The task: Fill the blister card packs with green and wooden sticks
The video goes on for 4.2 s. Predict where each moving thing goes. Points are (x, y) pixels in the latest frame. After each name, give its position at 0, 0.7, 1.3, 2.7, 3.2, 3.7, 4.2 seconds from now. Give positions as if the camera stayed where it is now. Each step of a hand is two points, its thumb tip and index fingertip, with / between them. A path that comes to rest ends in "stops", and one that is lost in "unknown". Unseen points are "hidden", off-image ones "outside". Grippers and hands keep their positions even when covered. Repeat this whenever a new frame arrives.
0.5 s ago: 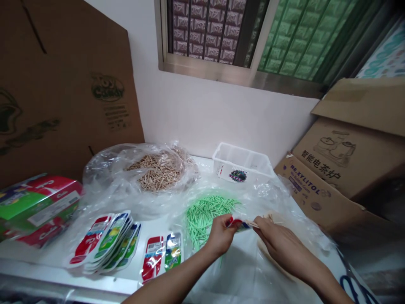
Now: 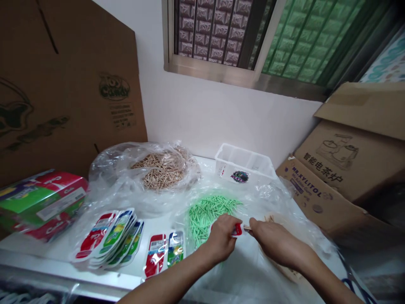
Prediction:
red and green blister card pack: (237, 230) (235, 259) (234, 264) (237, 270) (240, 271) (240, 271) (237, 256)
small bunch of wooden sticks: (247, 223) (235, 220) (234, 221) (234, 226) (235, 227) (235, 228) (236, 231)
left hand: (236, 236)/(244, 228) (238, 231)/(240, 237) (238, 232)/(240, 238) (237, 240)/(238, 248) (239, 241)/(242, 249) (237, 243)/(239, 252) (239, 253)/(238, 252)

